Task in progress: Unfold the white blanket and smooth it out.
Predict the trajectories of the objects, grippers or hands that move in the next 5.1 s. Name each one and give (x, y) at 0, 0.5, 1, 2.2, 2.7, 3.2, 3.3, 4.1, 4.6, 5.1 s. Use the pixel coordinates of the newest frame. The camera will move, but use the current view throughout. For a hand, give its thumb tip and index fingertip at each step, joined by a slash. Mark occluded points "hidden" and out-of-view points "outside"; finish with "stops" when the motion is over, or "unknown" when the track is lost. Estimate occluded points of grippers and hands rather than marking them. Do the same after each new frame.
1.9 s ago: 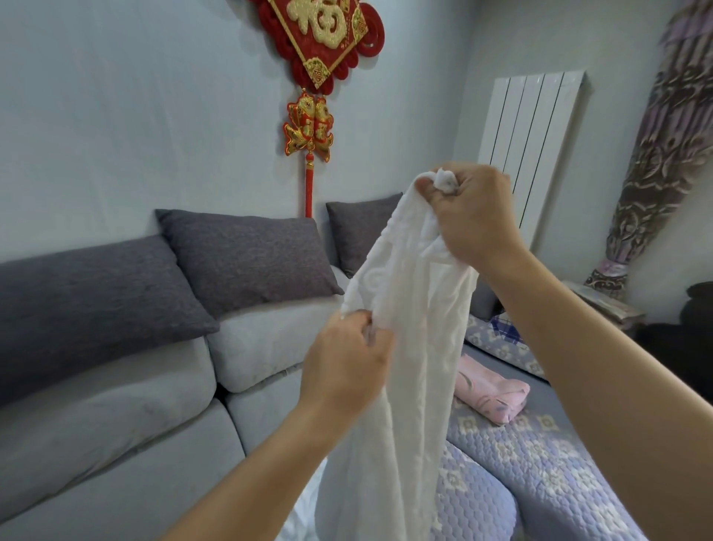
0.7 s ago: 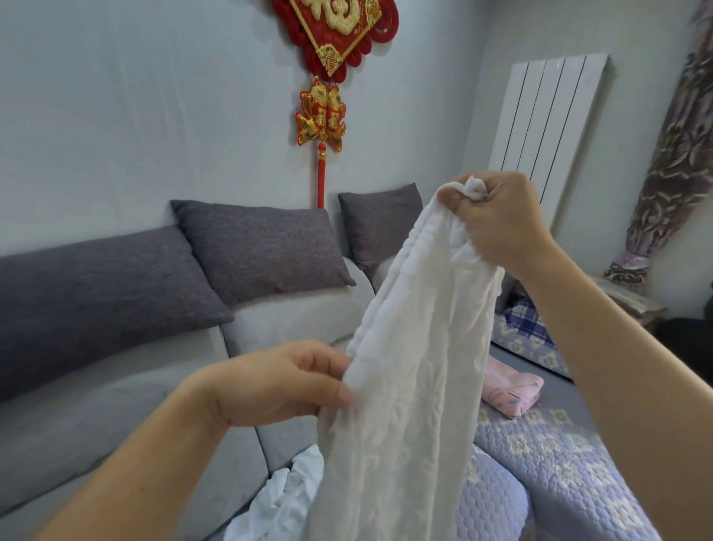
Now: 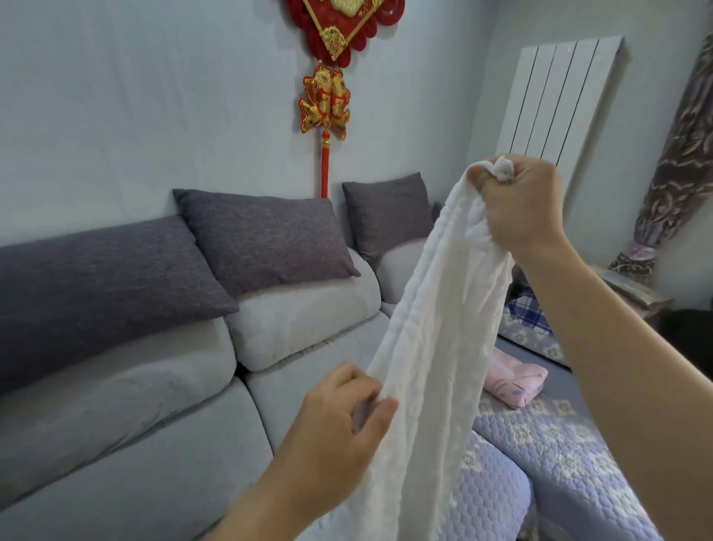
white floral blanket with scalloped edges: (435, 363) (405, 274) (387, 268) (408, 318) (410, 359) (392, 450) (390, 459) (423, 422) (409, 413) (412, 447)
left hand: (392, 395)/(370, 423) (305, 226)/(300, 217) (296, 232)/(264, 227) (307, 288)/(289, 283) (348, 263)/(354, 267) (393, 314)/(383, 313) (392, 322)/(378, 324) (399, 454)/(403, 437) (455, 474)/(444, 452) (361, 514)/(341, 492)
right hand: (473, 168)/(498, 196) (515, 47)/(513, 90) (486, 40)/(502, 86) (487, 105)/(491, 133) (447, 173)/(442, 192) (376, 328)/(388, 322) (380, 339)/(399, 337) (444, 245)/(436, 247) (433, 263)/(423, 267) (463, 250)/(453, 248)

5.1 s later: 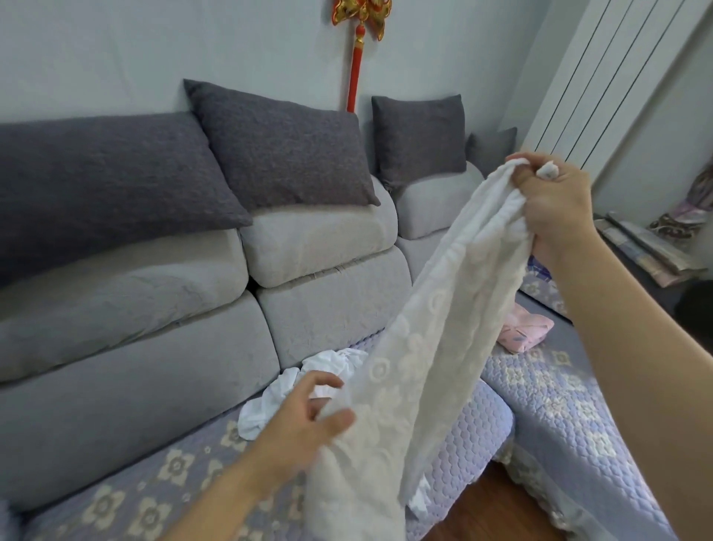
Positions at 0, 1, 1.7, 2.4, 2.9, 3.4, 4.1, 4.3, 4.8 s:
white floral blanket with scalloped edges: (423, 368) outside (385, 501) (361, 525) outside (355, 538) (332, 532) (323, 535) outside
left hand: (365, 420)/(346, 399) outside (379, 446)/(361, 465) outside outside (232, 539)/outside outside outside outside
right hand: (513, 171)/(503, 167) outside outside outside outside outside (430, 531)/outside (429, 470)/(419, 469) outside

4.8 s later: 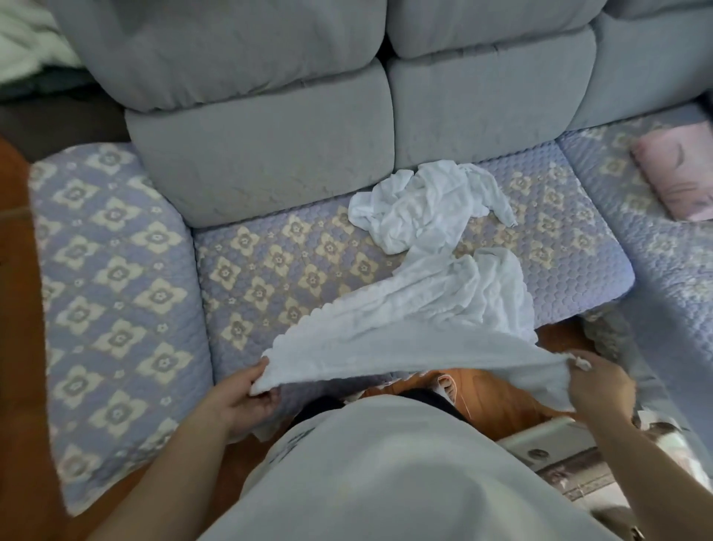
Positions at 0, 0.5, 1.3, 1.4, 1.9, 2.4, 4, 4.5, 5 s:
white floral blanket with scalloped edges: (423, 323) (429, 345) (418, 340) (418, 364) outside outside outside hidden outside
left hand: (271, 359)/(280, 363) (301, 417)/(306, 420) (244, 438)/(248, 446) (225, 431)/(224, 433) outside unknown
right hand: (580, 368)/(569, 361) (585, 379)/(581, 378) (554, 390)/(532, 375) (522, 437)/(511, 432) outside unknown

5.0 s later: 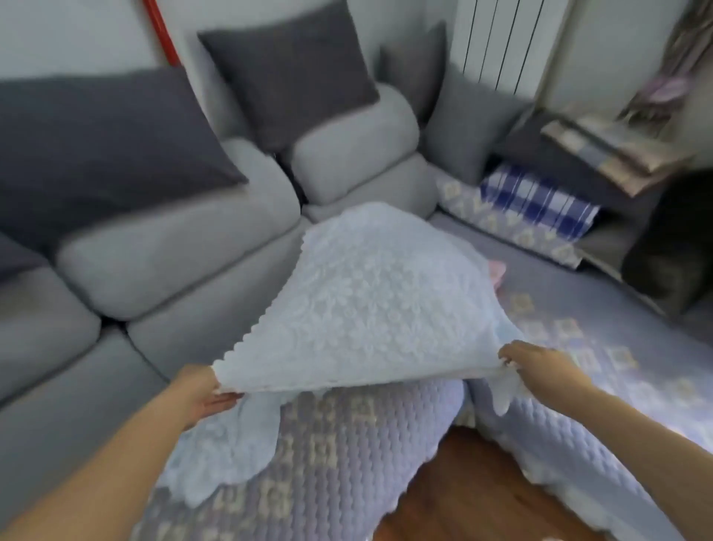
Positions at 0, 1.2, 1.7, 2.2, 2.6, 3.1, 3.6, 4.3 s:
white floral blanket with scalloped edges: (379, 307) (389, 391) (398, 390) (406, 390) (369, 349) (352, 354) (347, 351) (344, 347)
left hand: (223, 384)/(232, 376) (202, 471)/(194, 468) unknown
right hand: (521, 371)/(497, 360) (587, 463)/(609, 457) unknown

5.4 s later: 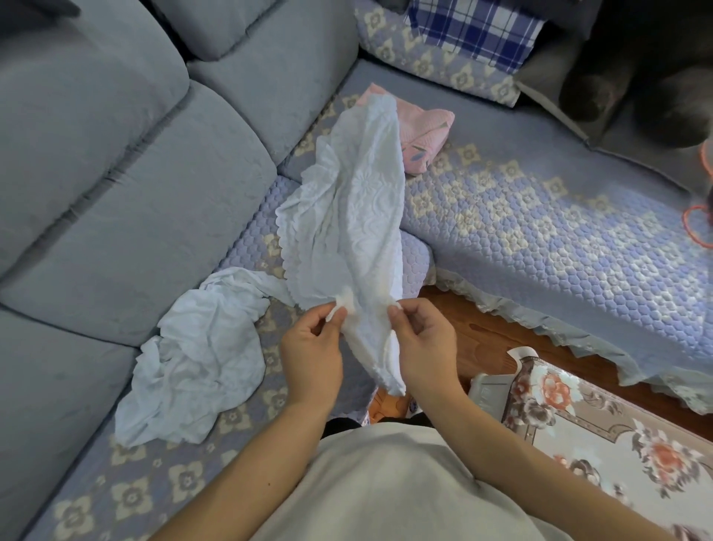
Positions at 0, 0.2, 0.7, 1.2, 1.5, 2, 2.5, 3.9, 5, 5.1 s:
white floral blanket with scalloped edges: (349, 232) (352, 232) (360, 223) (372, 228) (404, 214) (427, 222) (384, 242) (431, 264) (438, 272) (441, 262)
left hand: (340, 310)/(343, 301) (348, 312)/(351, 311) (372, 318)/(384, 317) (361, 295)/(361, 311) (406, 231)/(401, 239) (437, 139)/(433, 145) (223, 240)/(235, 241) (323, 364)/(310, 362) (368, 403)/(368, 408) (343, 367)/(346, 368)
right hand: (392, 308)/(387, 311) (402, 298)/(398, 294) (381, 316)/(379, 318) (394, 341)/(374, 317) (420, 384)/(417, 354) (424, 337)/(428, 339) (506, 329)/(504, 331) (563, 291)/(556, 274) (568, 292)/(554, 282) (570, 274)/(565, 273)

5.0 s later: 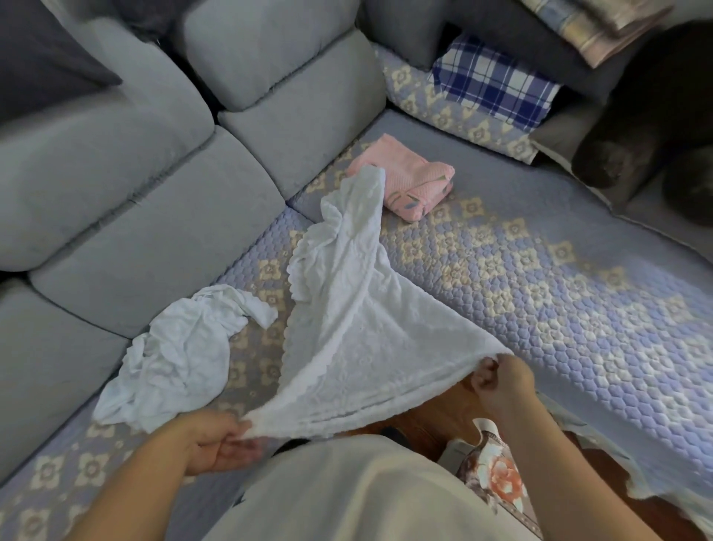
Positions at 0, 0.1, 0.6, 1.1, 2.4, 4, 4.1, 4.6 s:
white floral blanket with scalloped edges: (356, 323) (356, 315) (355, 14) outside outside (161, 420) (163, 424) (207, 401)
left hand: (249, 434)/(252, 440) (234, 395)/(243, 397) unknown
right hand: (496, 370)/(484, 356) (498, 350)/(489, 349) unknown

